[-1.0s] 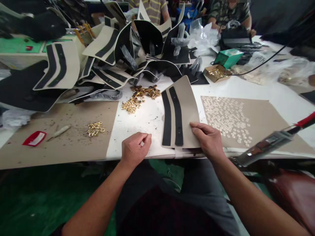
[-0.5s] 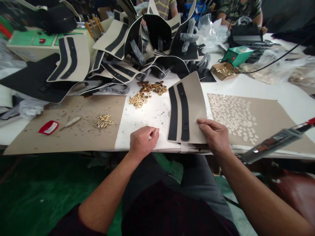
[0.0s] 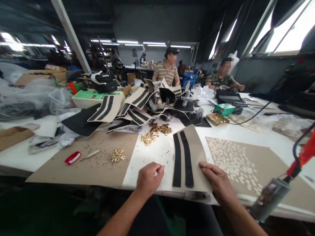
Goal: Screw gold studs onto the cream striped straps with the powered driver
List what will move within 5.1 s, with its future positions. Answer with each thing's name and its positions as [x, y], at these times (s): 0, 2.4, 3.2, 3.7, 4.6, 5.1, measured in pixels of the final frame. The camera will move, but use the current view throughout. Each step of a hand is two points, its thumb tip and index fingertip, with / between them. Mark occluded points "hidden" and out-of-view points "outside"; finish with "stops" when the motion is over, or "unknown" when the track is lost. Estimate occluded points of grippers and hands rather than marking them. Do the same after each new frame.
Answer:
cream panel with black stripes: [190, 159] [135, 202] [160, 182] [164, 181] stops
gold ring stud: hidden [123, 158] [208, 162] [203, 160] [192, 169] [192, 169]
left hand: [162, 167]/[162, 174] [129, 218]/[131, 215] [157, 160]/[158, 162] [156, 159]/[159, 157] [159, 160]/[160, 162] [159, 160]/[160, 162]
right hand: [202, 168]/[200, 166] [121, 161]/[122, 162] [210, 163]/[210, 165] [204, 164]/[202, 164] [195, 173]/[193, 173] [195, 172]/[192, 172]

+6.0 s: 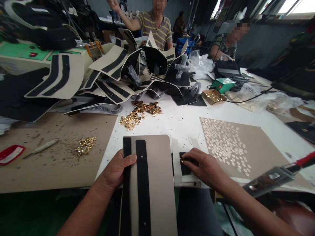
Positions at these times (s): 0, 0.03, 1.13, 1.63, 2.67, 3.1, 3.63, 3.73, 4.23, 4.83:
cream panel with black stripes: [148, 187] [148, 187] [155, 212] outside [195, 207] [193, 196] [190, 191] [189, 192] [189, 193] [190, 187]
gold ring stud: [182, 159] [182, 159] [185, 165] hidden hidden hidden hidden hidden hidden hidden
left hand: [139, 158]/[142, 157] [139, 158]/[142, 157] [144, 178]/[149, 166] [183, 197]/[177, 187] [182, 160]/[181, 165] [181, 158]/[182, 159] [181, 157]/[182, 156] [181, 157]/[182, 155] [180, 157]/[180, 155] [183, 161]/[185, 154]
right hand: [185, 161]/[182, 161] [185, 161]/[182, 161] [202, 178]/[196, 175] [197, 212]/[181, 186] [191, 158]/[187, 157] [188, 157]/[187, 155] stops

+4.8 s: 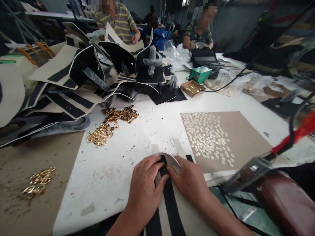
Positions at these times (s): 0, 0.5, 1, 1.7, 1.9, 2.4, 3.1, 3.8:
cream panel with black stripes: [173, 203] [177, 212] [180, 217] [178, 220] [178, 219] [176, 221] [178, 219] [178, 218]
left hand: [164, 173]/[165, 164] [163, 175]/[164, 167] [165, 177]/[164, 170] [167, 181]/[164, 173] [167, 181]/[164, 173] [167, 181]/[165, 172] stops
right hand: [170, 165]/[168, 161] [200, 158]/[197, 155] [199, 165]/[197, 167] [199, 164]/[201, 168] [199, 161]/[200, 165] [165, 172]/[168, 177] [198, 185]/[197, 176] unknown

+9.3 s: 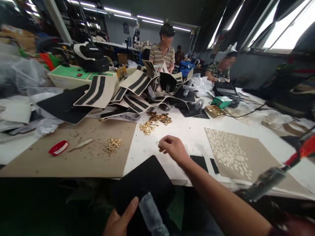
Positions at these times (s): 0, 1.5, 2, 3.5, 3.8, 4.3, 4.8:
cream panel with black stripes: hidden [169, 163] [169, 162] [171, 163] [173, 166] [191, 198] [212, 206]
gold ring stud: [158, 144] [193, 160] [192, 160] [193, 161] [195, 161] [216, 170] [216, 170]
right hand: [160, 144]/[159, 146] [195, 163]/[192, 161] [195, 161]/[194, 163] [196, 161]/[192, 160] [197, 161]/[192, 159] [214, 188]/[206, 180] [217, 219]/[202, 193]

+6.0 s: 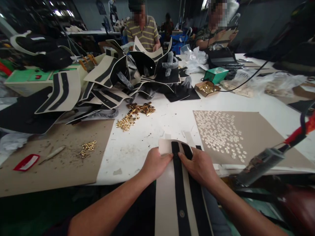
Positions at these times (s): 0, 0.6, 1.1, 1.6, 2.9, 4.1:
cream panel with black stripes: [180, 190] [179, 186] [181, 186] [184, 174] [180, 183] [181, 193]
left hand: [173, 155]/[174, 156] [173, 153]/[174, 152] [174, 155]/[177, 147] [177, 154]/[175, 146] [177, 155]/[176, 148] [175, 159]/[176, 151]
right hand: [181, 152]/[181, 153] [180, 152]/[182, 152] [180, 150]/[180, 149] [258, 170]/[254, 168] [248, 165]/[239, 162] [252, 176]/[245, 171]

